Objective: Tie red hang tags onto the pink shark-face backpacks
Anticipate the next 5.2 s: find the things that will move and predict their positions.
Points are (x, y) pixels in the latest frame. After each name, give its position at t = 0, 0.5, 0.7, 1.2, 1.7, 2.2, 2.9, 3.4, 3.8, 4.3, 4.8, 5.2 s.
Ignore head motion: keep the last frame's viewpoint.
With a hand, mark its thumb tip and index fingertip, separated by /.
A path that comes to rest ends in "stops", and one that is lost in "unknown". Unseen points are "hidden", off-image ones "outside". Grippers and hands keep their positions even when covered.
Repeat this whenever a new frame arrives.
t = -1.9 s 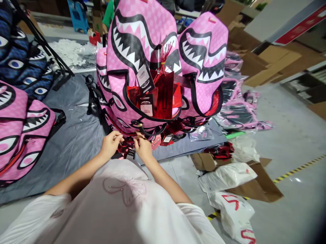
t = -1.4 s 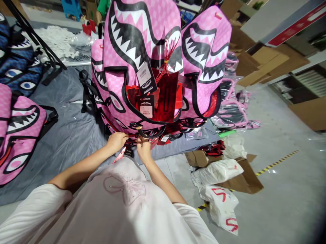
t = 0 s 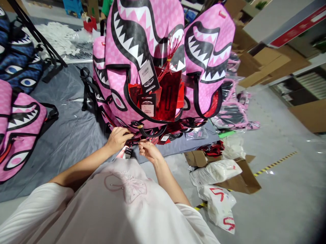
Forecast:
red and black hang tag: (130, 142) (132, 147) stops
left hand: (129, 137)/(134, 136) (134, 139)/(134, 140) stops
right hand: (140, 143)/(141, 144) (136, 139)/(138, 140) stops

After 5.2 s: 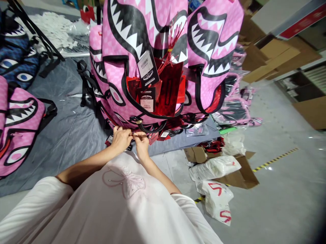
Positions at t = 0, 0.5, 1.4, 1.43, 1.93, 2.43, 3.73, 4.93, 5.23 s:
red and black hang tag: (131, 145) (131, 145) (133, 144) (133, 144) (134, 145) (134, 144) (147, 141) hidden hidden
red and black hang tag: hidden hidden hidden hidden hidden hidden hidden (129, 160) (113, 144)
left hand: (131, 135)/(132, 137) (131, 136)/(132, 137) (132, 136)/(134, 136) (133, 136)/(134, 137) (133, 135)/(134, 136) (134, 136)/(136, 136) (178, 48)/(175, 38) (127, 138)/(129, 139) (107, 128)/(109, 128)
right hand: (135, 135)/(135, 136) (135, 134)/(136, 136) (137, 134)/(136, 135) (137, 134)/(136, 135) (138, 134)/(138, 135) (138, 134)/(138, 135) (182, 61)/(182, 63) (125, 140)/(125, 143) (122, 139)/(120, 137)

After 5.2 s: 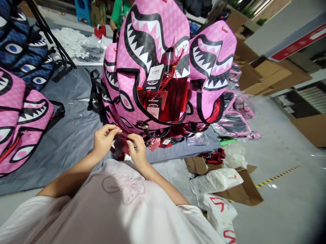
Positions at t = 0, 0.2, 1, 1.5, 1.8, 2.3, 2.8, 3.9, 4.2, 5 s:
red and black hang tag: (121, 146) (120, 137) (125, 134) (131, 137) (134, 135) (128, 140) (138, 140) (133, 140) (134, 141) (134, 144)
left hand: (118, 130)/(119, 130) (118, 126)/(120, 126) (128, 125)/(130, 125) (134, 128)/(136, 125) (134, 131)/(134, 124) (128, 126)/(128, 124) (137, 132)/(139, 131) (135, 130)/(135, 133) (135, 131)/(133, 132) (135, 133)/(136, 135)
right hand: (129, 141)/(128, 139) (136, 140)/(138, 132) (137, 131)/(138, 127) (148, 133)/(145, 136) (145, 137)/(143, 138) (148, 139)/(144, 138) (141, 128)/(141, 131) (140, 128)/(139, 132) (139, 128)/(139, 133) (138, 130)/(139, 133)

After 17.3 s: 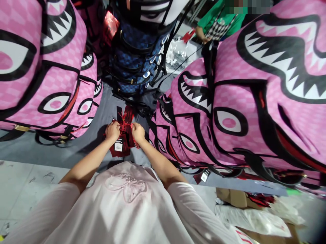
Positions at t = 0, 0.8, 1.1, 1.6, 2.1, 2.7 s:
red and black hang tag: hidden (121, 146) (111, 147) (122, 142) (129, 143) (131, 147)
left hand: (119, 127)/(120, 126) (110, 128)/(111, 129) (111, 129)/(111, 130) (108, 129)/(110, 129) (108, 129)/(110, 129) (130, 159)/(132, 157)
right hand: (133, 126)/(130, 124) (128, 149)/(124, 146) (117, 146)/(115, 140) (121, 146)/(120, 141) (119, 153)/(120, 155) (129, 163)/(131, 166)

